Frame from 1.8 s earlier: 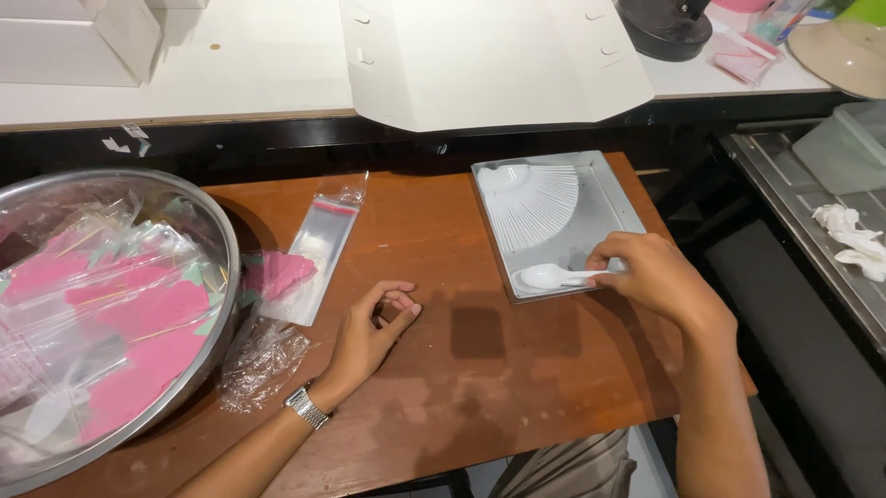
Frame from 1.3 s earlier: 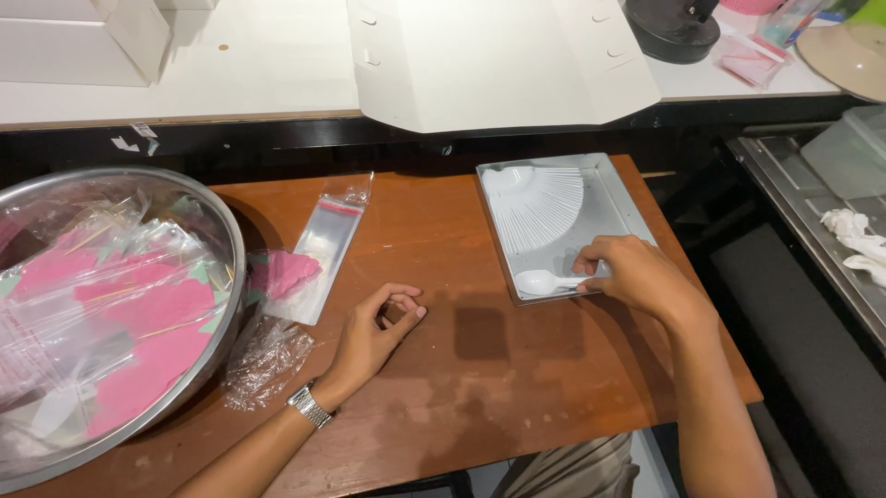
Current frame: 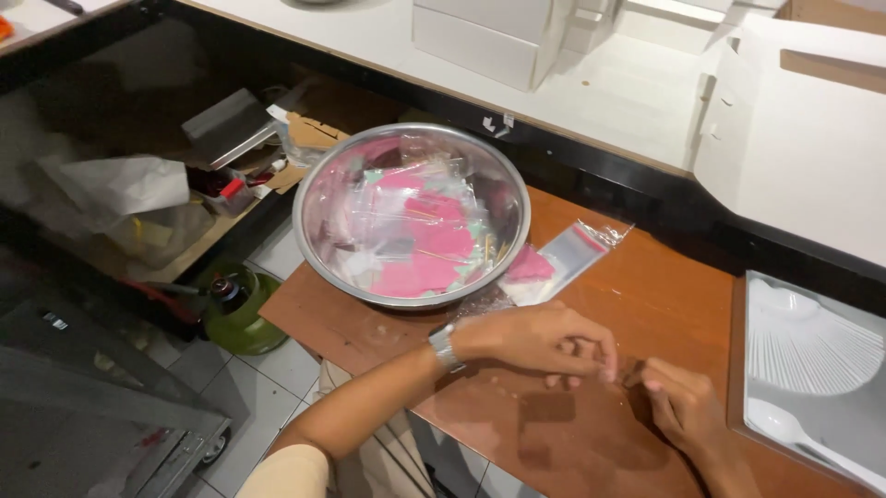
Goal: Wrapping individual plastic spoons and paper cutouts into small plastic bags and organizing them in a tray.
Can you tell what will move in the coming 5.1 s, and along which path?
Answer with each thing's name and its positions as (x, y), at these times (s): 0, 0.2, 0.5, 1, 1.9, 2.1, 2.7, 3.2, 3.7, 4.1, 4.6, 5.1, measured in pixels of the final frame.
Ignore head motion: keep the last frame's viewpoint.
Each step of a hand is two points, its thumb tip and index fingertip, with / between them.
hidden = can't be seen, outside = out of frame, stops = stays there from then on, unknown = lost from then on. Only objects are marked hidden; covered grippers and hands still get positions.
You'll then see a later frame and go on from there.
white plastic spoon: hidden hidden hidden hidden (420, 271) (420, 271) (431, 266) (418, 249) (632, 308) (631, 321) (634, 337) (641, 341)
crumpled white tissue: hidden hidden hidden hidden hidden hidden hidden hidden (673, 343) (700, 328) (663, 333) (682, 330)
pile of clear bags with pink cutouts: (413, 232) (413, 232) (418, 238) (426, 224) (417, 210) (420, 211) (416, 216) stops
left hand: (596, 371)/(603, 382) (499, 272)/(493, 279) (394, 292)/(411, 267) (413, 212)/(424, 198) (406, 149)/(414, 151) (411, 190)/(413, 159) (396, 275)/(412, 266) (420, 261)/(402, 246) (632, 307)/(646, 311) (631, 328)/(637, 339) (632, 344)/(639, 357) (639, 347)/(627, 361)
right hand: (651, 382)/(631, 390) (672, 370)/(641, 386) (666, 370)/(641, 386) (660, 365)/(667, 393) (662, 360)/(654, 377) (665, 359)/(656, 377) (672, 355)/(679, 393) (666, 357)/(658, 370) (676, 352)/(663, 323) (680, 337)/(681, 321) (657, 340)/(651, 329) (683, 331)/(682, 333)

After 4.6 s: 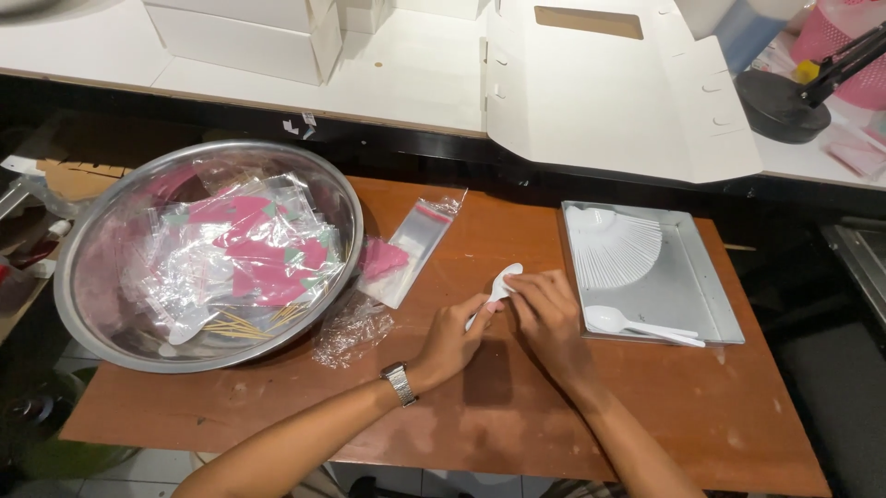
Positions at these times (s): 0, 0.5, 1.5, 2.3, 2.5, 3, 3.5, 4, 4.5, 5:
white plastic spoon: (491, 296) (495, 299) (492, 306) (488, 293) (488, 292) (487, 296) (490, 290) (476, 279) (498, 288) (491, 286)
crumpled white tissue: (509, 286) (522, 279) (527, 278) (508, 288) (499, 301) (504, 289) (556, 263) (555, 268) (517, 286) (502, 292)
left hand: (491, 304)/(501, 312) (495, 306)/(491, 321) (491, 311)/(498, 301) (488, 299)/(500, 301) (484, 298)/(497, 301) (485, 300)/(496, 305) (485, 296)/(496, 294) (476, 283)/(488, 279) (496, 298)/(502, 279) (490, 295)/(497, 279)
right hand: (508, 293)/(499, 286) (524, 279)/(523, 281) (534, 281)/(520, 274) (512, 289)/(500, 284) (504, 297)/(489, 298) (514, 288)/(495, 286) (565, 268)/(554, 260) (558, 270)/(558, 263) (512, 293)/(508, 272) (502, 295)/(499, 297)

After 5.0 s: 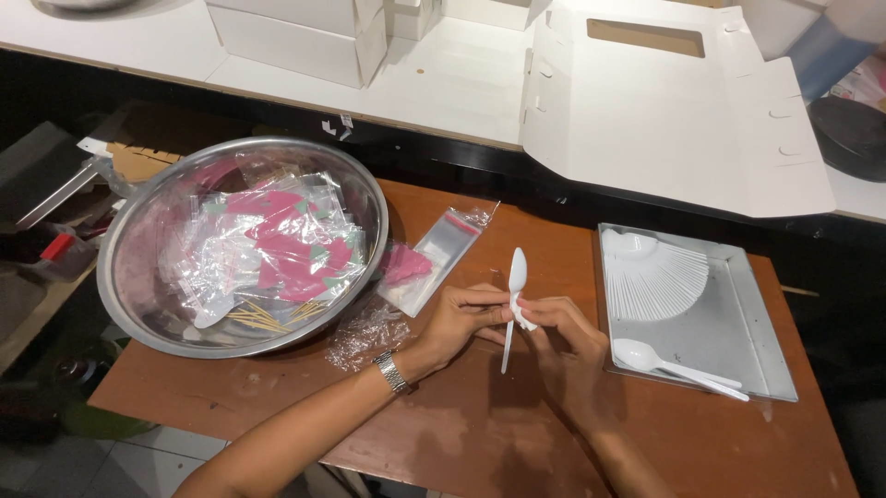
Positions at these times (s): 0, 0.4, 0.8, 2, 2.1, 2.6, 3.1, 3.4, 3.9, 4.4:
white plastic spoon: (514, 306) (482, 278) (512, 304) (524, 322) (524, 321) (689, 347) (674, 358) (673, 360) (672, 370) (672, 370)
crumpled white tissue: (523, 314) (491, 351) (527, 303) (565, 349) (568, 347) hidden hidden hidden hidden hidden
left hand: (512, 315)/(521, 298) (489, 278)/(490, 273) (518, 305)/(521, 293) (525, 324)/(518, 310) (525, 326)/(519, 312) (523, 341)/(526, 316) (524, 341)/(526, 319) (523, 343)/(526, 320) (519, 413)/(520, 400) (248, 307)/(241, 313)
right hand: (523, 317)/(520, 319) (499, 348)/(489, 355) (532, 306)/(529, 298) (520, 330)/(522, 319) (524, 329)/(524, 320) (706, 360)/(702, 352) (684, 367)/(683, 358) (682, 376)/(684, 359) (565, 327)/(600, 362) (514, 333)/(544, 361)

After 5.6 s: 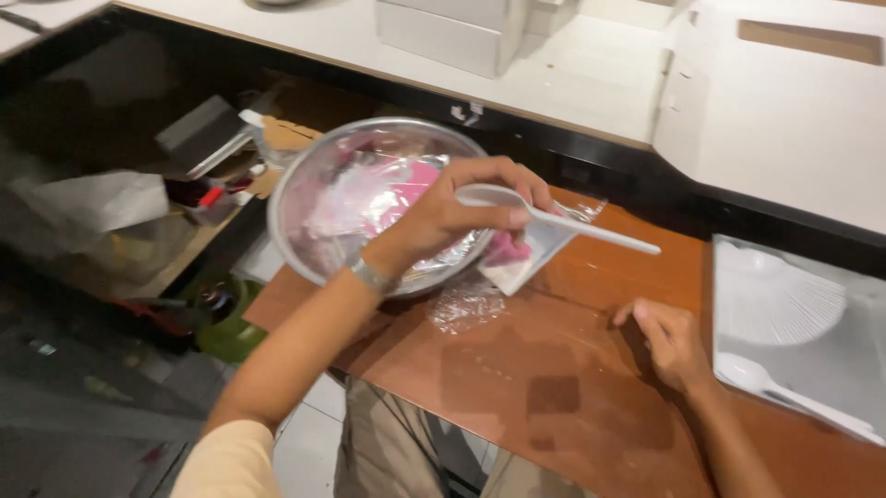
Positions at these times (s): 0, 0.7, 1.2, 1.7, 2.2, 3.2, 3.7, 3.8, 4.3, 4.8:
white plastic spoon: (554, 220) (592, 275) (613, 303) (605, 295) (594, 293) (603, 287) (600, 284) (602, 289) (599, 294) (590, 278)
crumpled white tissue: hidden (665, 293) (645, 291) (666, 280) (620, 280) (648, 281) (618, 280) (616, 284) (609, 299) (591, 324)
left hand: (530, 223)/(533, 206) (593, 274)/(609, 291) (615, 304)/(602, 329) (602, 300)/(597, 324) (595, 290)/(606, 303) (600, 287)/(612, 299) (600, 287)/(610, 277) (603, 291)/(613, 282) (603, 299)/(607, 287) (593, 279)/(596, 272)
right hand: (638, 302)/(615, 317) (648, 298)/(662, 272) (646, 292)/(637, 289) (672, 286)/(667, 286) (631, 275)/(628, 267) (658, 275)/(653, 274) (622, 285)/(621, 268) (612, 290)/(610, 281) (606, 305)/(602, 299) (586, 330)/(585, 328)

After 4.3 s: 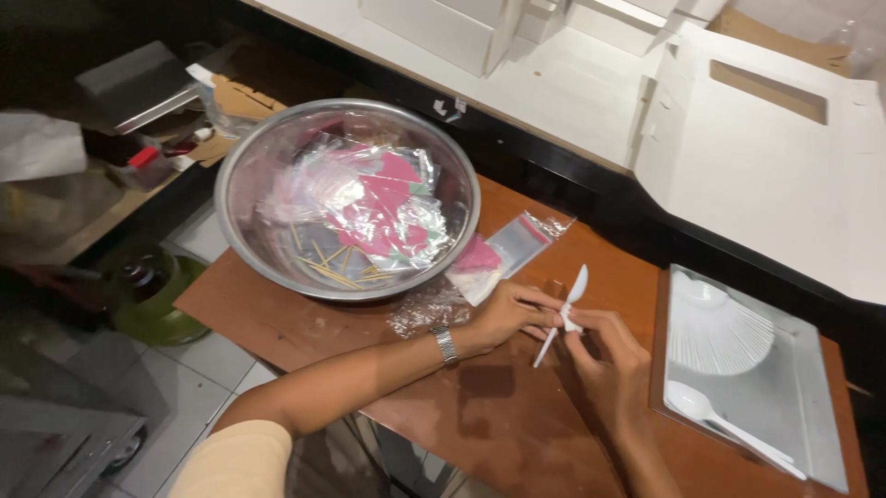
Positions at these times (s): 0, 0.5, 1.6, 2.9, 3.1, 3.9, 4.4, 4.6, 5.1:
white plastic spoon: (562, 315) (555, 297) (672, 344) (725, 418) (725, 425) stops
crumpled white tissue: (570, 321) (549, 343) (560, 362) stops
left hand: (565, 320)/(569, 308) (556, 298)/(559, 290) (572, 342)/(576, 326) (575, 342)/(576, 343) (599, 361)/(605, 356) (358, 225)/(360, 206) (355, 181)/(387, 120) (386, 196)/(390, 190) (361, 232)/(366, 224)
right hand: (570, 329)/(567, 323) (546, 350)/(545, 348) (678, 355)/(673, 343) (723, 411)/(718, 405) (733, 373)/(733, 370) (607, 366)/(609, 364) (619, 353)/(621, 356) (600, 368)/(600, 361) (587, 369)/(586, 364)

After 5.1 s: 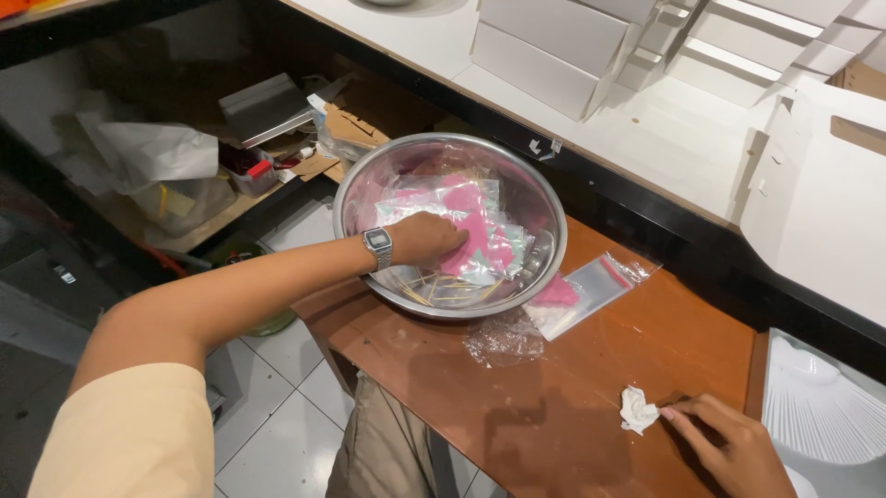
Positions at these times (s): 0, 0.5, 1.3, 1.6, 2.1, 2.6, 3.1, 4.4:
white plastic spoon: (451, 269) (453, 270) (543, 189) (675, 341) (657, 350) (662, 357) (656, 354) (633, 328)
crumpled white tissue: (638, 409) (638, 409) (636, 410) (655, 388) (661, 349) (682, 363) (711, 362) (736, 365)
left hand: (443, 252)/(448, 246) (451, 262)/(446, 260) (528, 199)/(530, 195) (656, 347)/(672, 348) (637, 354)/(641, 359) (648, 362)/(648, 367) (638, 358)/(638, 360) (617, 325)/(629, 337)
right hand: (668, 422)/(667, 417) (665, 423)/(663, 416) (633, 426)/(629, 397) (660, 391)/(644, 380) (661, 357)/(651, 338) (673, 358)/(669, 354) (706, 362)/(703, 360) (736, 366)/(736, 350)

